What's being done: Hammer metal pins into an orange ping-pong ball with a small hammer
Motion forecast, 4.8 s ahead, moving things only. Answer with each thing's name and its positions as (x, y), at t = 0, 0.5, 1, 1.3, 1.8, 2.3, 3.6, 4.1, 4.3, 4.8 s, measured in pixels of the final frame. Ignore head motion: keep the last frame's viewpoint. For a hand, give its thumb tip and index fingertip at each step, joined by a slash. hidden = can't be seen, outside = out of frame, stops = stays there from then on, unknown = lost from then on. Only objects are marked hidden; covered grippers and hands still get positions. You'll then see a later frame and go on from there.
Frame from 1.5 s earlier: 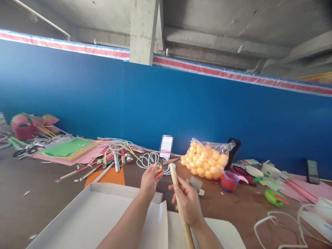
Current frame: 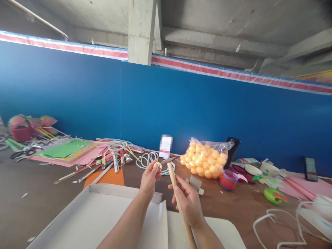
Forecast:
small wooden-handled hammer: (177, 195) (180, 204) (173, 209) (175, 214) stops
orange ping-pong ball studded with pins: (158, 167) (158, 168) (159, 167) (160, 169) (162, 170) (163, 171) (165, 172) (178, 182) stops
left hand: (158, 165)/(157, 160) (153, 163)/(157, 160) (153, 163)/(157, 161) (160, 167)/(160, 163) (162, 168)/(162, 167) (163, 168)/(163, 167) (167, 169)/(166, 168) (178, 179)/(181, 178) (178, 178)/(180, 178) (176, 176)/(178, 175)
right hand: (174, 185)/(174, 175) (175, 187)/(170, 187) (173, 190)/(170, 194) (193, 179)/(189, 178) (194, 186)/(192, 188) (193, 186)/(193, 189) (193, 178)/(191, 179) (182, 179)/(181, 180) (182, 178)/(181, 181) (184, 179)/(183, 180)

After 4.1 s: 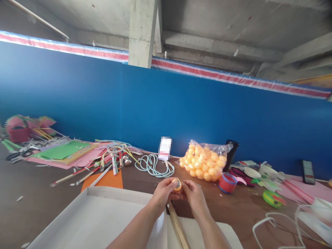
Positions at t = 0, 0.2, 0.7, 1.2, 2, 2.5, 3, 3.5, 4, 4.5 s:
left hand: (178, 181)/(180, 180) (177, 180)/(180, 180) (175, 178)/(177, 178) (171, 176)/(174, 178) (171, 177)/(176, 177) (174, 178)/(177, 176) stops

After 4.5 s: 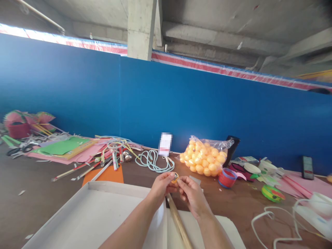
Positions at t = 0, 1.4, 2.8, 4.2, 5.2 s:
small wooden-handled hammer: (175, 212) (175, 212) (173, 207) (179, 194) (178, 196)
orange ping-pong ball studded with pins: (175, 179) (174, 179) (161, 169) (156, 168) (156, 168)
left hand: (174, 173)/(177, 176) (174, 173)/(177, 177) (161, 165)/(162, 166) (158, 164)/(156, 166) (157, 163)/(156, 166)
right hand: (179, 179)/(178, 182) (179, 179)/(178, 182) (171, 204)/(173, 201) (174, 183)/(171, 177) (172, 184)/(169, 181)

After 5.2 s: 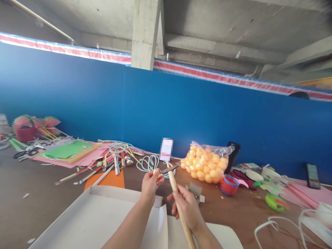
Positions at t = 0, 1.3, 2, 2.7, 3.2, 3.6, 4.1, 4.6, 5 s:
small wooden-handled hammer: (179, 203) (179, 203) (178, 210) (175, 207) stops
orange ping-pong ball studded with pins: (157, 174) (156, 174) (154, 173) (159, 173) (164, 173) (165, 175) stops
left hand: (158, 169)/(157, 171) (157, 168)/(156, 171) (155, 168)/(154, 170) (162, 169)/(160, 170) (168, 173)/(166, 171) stops
right hand: (173, 190)/(170, 187) (173, 190)/(170, 188) (170, 195)/(166, 196) (174, 175)/(171, 169) (170, 161)/(168, 150) (171, 160)/(166, 149) (174, 162)/(171, 151) (193, 179)/(192, 181) (193, 190)/(190, 191)

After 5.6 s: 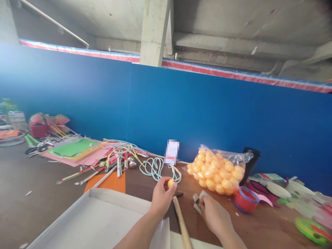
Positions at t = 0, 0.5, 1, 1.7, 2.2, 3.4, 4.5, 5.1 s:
orange ping-pong ball studded with pins: (171, 184) (172, 185) (173, 185) (172, 184) (178, 187) (182, 192) stops
small metal pin: hidden hidden hidden (199, 193) (187, 193) (187, 193) stops
left hand: (176, 183)/(173, 180) (177, 184)/(174, 181) (178, 185)/(175, 182) (177, 183)/(175, 181) (178, 183)/(180, 182) (182, 188)/(185, 186) (183, 190)/(187, 190) (183, 191)/(187, 191)
right hand: (202, 202)/(202, 209) (202, 205)/(198, 204) (202, 206)/(198, 205) (201, 192)/(199, 196) (190, 191)/(191, 193) (189, 193)/(188, 195) (189, 194)/(189, 197) (186, 195)/(188, 198)

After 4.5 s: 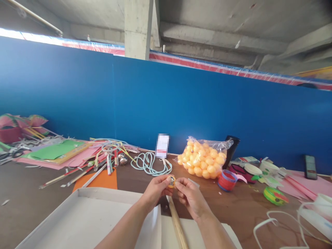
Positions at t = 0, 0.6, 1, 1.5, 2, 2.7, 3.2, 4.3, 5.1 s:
small wooden-handled hammer: (175, 219) (175, 219) (175, 219) (173, 213) (181, 198) (178, 198) stops
orange ping-pong ball studded with pins: (171, 182) (171, 182) (171, 182) (164, 173) (159, 171) (157, 170) stops
left hand: (171, 178)/(176, 178) (172, 179)/(176, 179) (172, 179)/(176, 179) (162, 171)/(165, 170) (158, 169)/(159, 167) (157, 168)/(158, 167) (158, 168)/(157, 167) (155, 167)/(157, 168) (154, 166)/(156, 170)
right hand: (177, 181)/(178, 184) (175, 182)/(177, 185) (174, 181)/(176, 185) (172, 214)/(175, 207) (177, 187)/(177, 182) (175, 190)/(173, 176) stops

